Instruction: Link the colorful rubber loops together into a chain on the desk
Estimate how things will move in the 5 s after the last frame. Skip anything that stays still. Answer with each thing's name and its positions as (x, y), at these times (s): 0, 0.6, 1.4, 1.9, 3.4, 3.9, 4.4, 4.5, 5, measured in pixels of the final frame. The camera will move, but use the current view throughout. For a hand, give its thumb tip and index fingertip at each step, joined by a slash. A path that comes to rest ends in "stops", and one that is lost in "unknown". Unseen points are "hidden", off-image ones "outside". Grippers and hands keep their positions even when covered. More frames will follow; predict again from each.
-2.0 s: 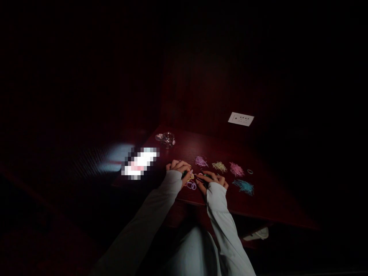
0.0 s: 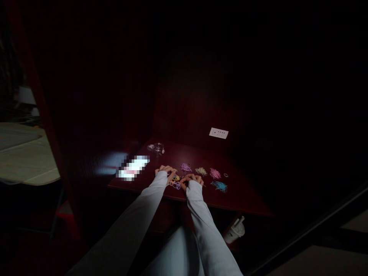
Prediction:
right hand: (180, 181)/(180, 182) (178, 171)/(177, 175) (182, 169)/(180, 172) (185, 169)/(184, 172) (231, 176)/(228, 179) (222, 170)/(220, 174) unknown

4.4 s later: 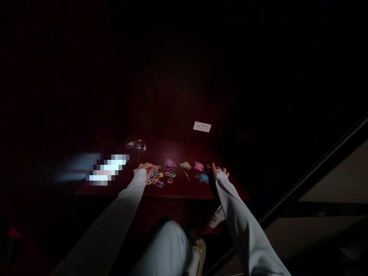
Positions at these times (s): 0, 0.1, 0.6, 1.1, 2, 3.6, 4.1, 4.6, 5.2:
left hand: (153, 167)/(155, 171) (153, 166)/(155, 171) (153, 166)/(155, 170) (156, 168)/(157, 172) (162, 175)/(163, 173) (160, 166)/(160, 171) (156, 164)/(158, 168) (161, 169)/(161, 172) (162, 170)/(162, 172)

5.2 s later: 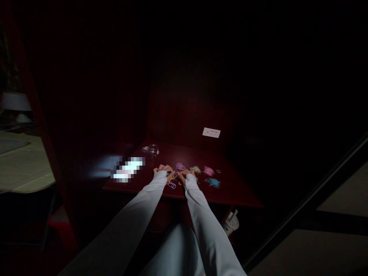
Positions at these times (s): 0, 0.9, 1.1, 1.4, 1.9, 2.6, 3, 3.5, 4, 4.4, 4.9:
green rubber ring: hidden (183, 178) (183, 178) (183, 178) (183, 178) (183, 178) (183, 178) (177, 177) (171, 176) (168, 176) (173, 180)
thin yellow rubber loop: (175, 172) (179, 170) (179, 170) (188, 164) hidden hidden hidden hidden hidden hidden hidden
left hand: (173, 173)/(173, 175) (170, 169)/(171, 173) (168, 167)/(169, 172) (165, 165)/(166, 169) (162, 164)/(164, 168) (162, 165)/(164, 169) (164, 166)/(166, 170) (175, 180)/(180, 182) (171, 171)/(174, 173) (158, 164)/(163, 165) (159, 165)/(164, 166)
right hand: (178, 171)/(177, 177) (183, 168)/(183, 173) (185, 168)/(184, 171) (188, 163)/(187, 167) (190, 164)/(187, 164) (178, 177)/(177, 175) (189, 174)/(186, 173) (185, 178)/(182, 175) (182, 177)/(180, 174) (169, 179)/(169, 170) (183, 175)/(178, 172)

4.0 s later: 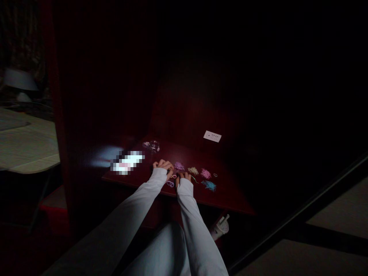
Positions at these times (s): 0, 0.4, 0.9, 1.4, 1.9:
left hand: (170, 169)/(173, 171) (157, 161)/(162, 162) (158, 161)/(163, 163) (156, 160)/(161, 162) (156, 164)/(162, 165)
right hand: (179, 177)/(177, 173) (167, 176)/(167, 167) (180, 174)/(175, 170) (180, 173)/(176, 169) (167, 174)/(163, 171)

